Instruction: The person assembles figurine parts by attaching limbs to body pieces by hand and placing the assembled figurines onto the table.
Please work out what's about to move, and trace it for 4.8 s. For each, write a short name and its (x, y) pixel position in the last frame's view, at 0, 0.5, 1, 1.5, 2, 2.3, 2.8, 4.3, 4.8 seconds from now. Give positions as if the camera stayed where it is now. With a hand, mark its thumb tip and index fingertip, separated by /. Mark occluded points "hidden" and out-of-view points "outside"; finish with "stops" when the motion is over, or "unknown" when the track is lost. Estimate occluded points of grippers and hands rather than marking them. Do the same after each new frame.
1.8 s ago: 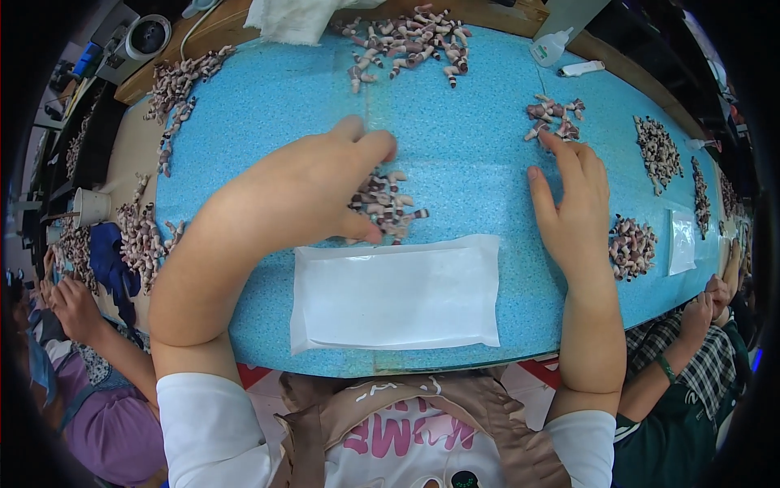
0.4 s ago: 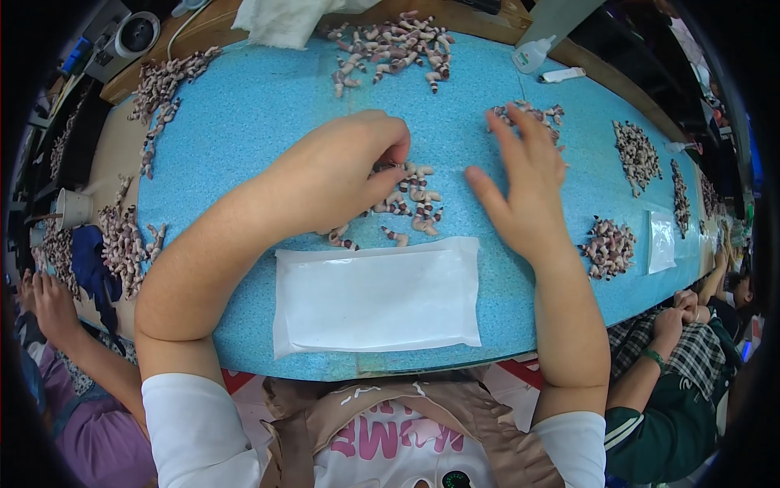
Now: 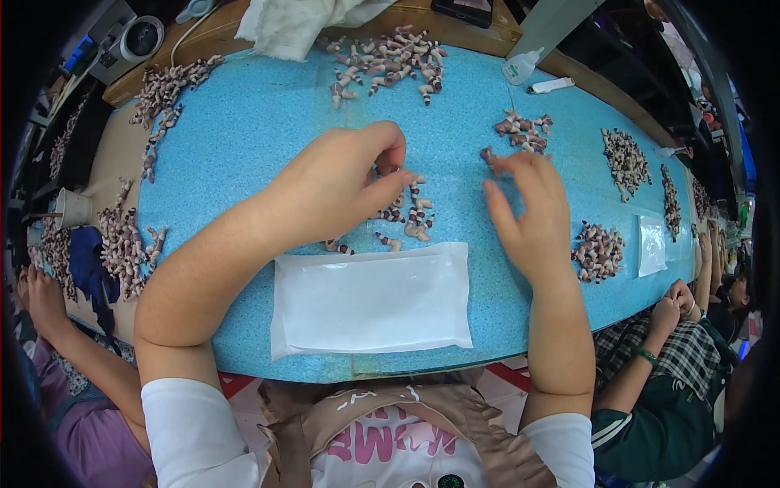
mauve figurine body: (489, 157) (490, 204) (426, 299) (411, 303) (418, 294) (412, 313) (478, 238) (451, 268) (462, 264)
bent striped figurine limb: hidden (407, 163) (413, 158) (419, 153) (426, 147) (427, 146) (435, 225) (437, 255) (443, 248)
left hand: (406, 181)/(391, 169) (404, 173)/(415, 170) (377, 184)/(386, 168) (427, 139)/(402, 178) (427, 176)/(427, 184) (434, 174)/(426, 176) (447, 248)/(446, 227) (432, 274)/(425, 256) (440, 274)/(419, 261)
right hand: (482, 198)/(490, 168) (494, 215)/(493, 195) (436, 313)/(428, 290) (424, 317)/(417, 301) (428, 310)/(423, 289) (424, 325)/(416, 304) (499, 238)/(474, 225) (447, 285)/(455, 268) (454, 283)/(456, 264)

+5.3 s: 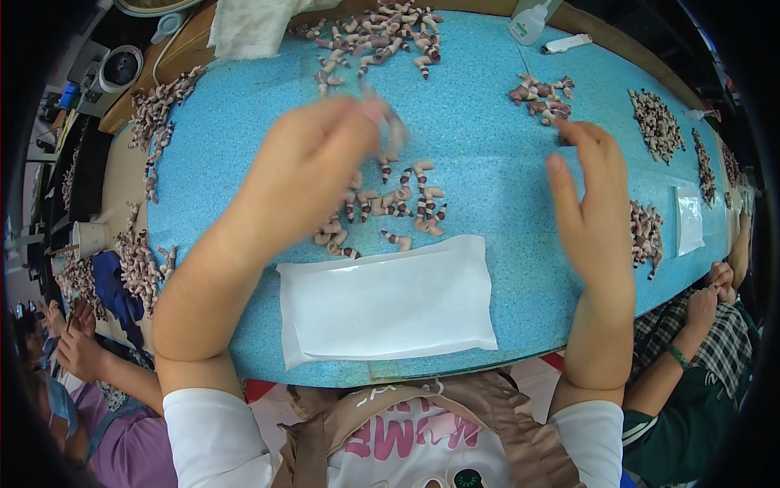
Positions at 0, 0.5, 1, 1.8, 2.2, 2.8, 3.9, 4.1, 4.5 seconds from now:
mauve figurine body: (395, 129) (373, 71) stops
bent striped figurine limb: (372, 100) (362, 80) stops
mauve figurine body: (563, 134) (516, 175) (478, 268) (439, 296) (467, 303) (503, 232) (485, 232) (481, 252) (471, 262)
bent striped figurine limb: (360, 144) (362, 142) (384, 154) (408, 126) (426, 142) (446, 225) (465, 219) (459, 241) (455, 255)
left hand: (397, 155)/(388, 161) (359, 150)/(360, 137) (388, 129)/(388, 124) (421, 145)/(419, 138) (436, 160)/(437, 153) (448, 254)/(453, 195) (452, 261)/(437, 249) (446, 265)/(439, 251) (439, 272)/(433, 254)
right hand: (556, 161)/(567, 127) (522, 192)/(520, 175) (473, 284)/(468, 257) (447, 310)/(437, 294) (465, 319)/(458, 300) (525, 239)/(501, 214) (485, 251)/(485, 225) (477, 275)/(475, 250) (467, 282)/(469, 261)

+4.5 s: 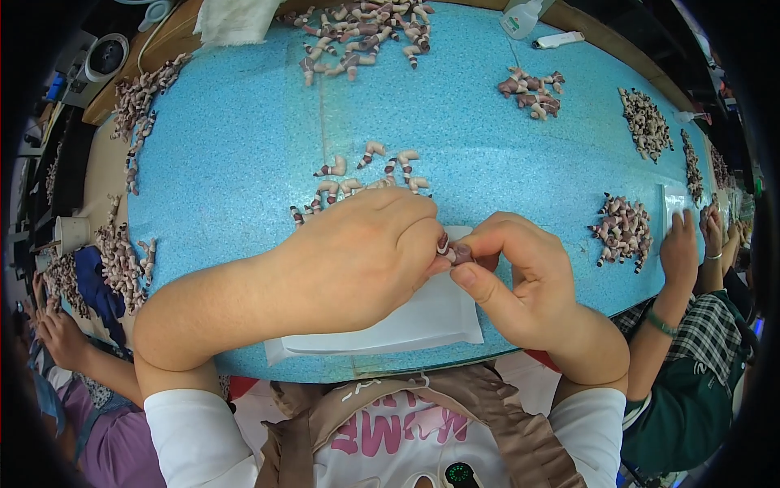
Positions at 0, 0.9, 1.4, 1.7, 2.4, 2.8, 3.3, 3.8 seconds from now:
mauve figurine body: (461, 255) (479, 241) (469, 255) (464, 243) (465, 257) (463, 264) stops
bent striped figurine limb: (445, 248) (459, 220) (452, 237) (445, 223) (440, 241) stops
left hand: (428, 265)/(423, 247) (452, 252)/(431, 244) (440, 265)/(436, 243) (447, 258)/(421, 251) (437, 272)/(412, 259) (423, 275)/(417, 248) (432, 272)/(415, 256) (432, 275)/(410, 260)
right hand: (457, 275)/(459, 254) (471, 262)/(465, 228) (464, 278)/(465, 260) (462, 267)/(459, 250) (459, 281)/(462, 259) (455, 287)/(465, 266) (453, 283)/(463, 268) (452, 286)/(463, 272)

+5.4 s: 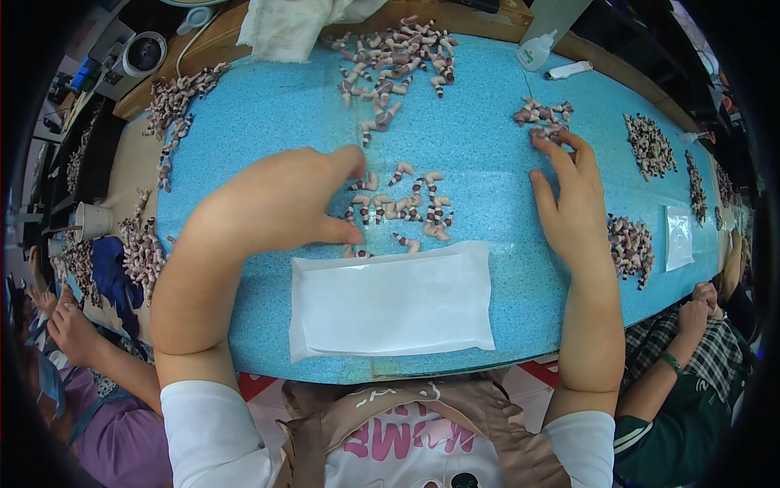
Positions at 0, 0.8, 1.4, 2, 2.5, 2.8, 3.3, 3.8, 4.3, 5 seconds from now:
mauve figurine body: (544, 135) (544, 175) (534, 170) (525, 196) (534, 200) (469, 261) (431, 306) (426, 322) (510, 254) (485, 245)
bent striped figurine limb: hidden hidden hidden (405, 195) (414, 180) (423, 169) (440, 164) (453, 158) (458, 208) (454, 227)
left hand: (354, 227)/(354, 175) (357, 212)/(363, 163) (398, 209)/(414, 161) (398, 204)/(401, 181) (418, 194)/(423, 182) (425, 183)/(424, 172) (447, 180)/(448, 164) (450, 176)/(443, 168) (471, 233)/(476, 219) (452, 256)/(454, 237)
right hand: (543, 173)/(544, 144) (538, 182)/(545, 160) (528, 183)/(534, 153) (522, 205)/(521, 180) (546, 216)/(542, 184) (477, 282)/(472, 250) (455, 317)/(443, 299) (453, 333)/(440, 316) (530, 265)/(513, 240) (488, 264)/(495, 242)

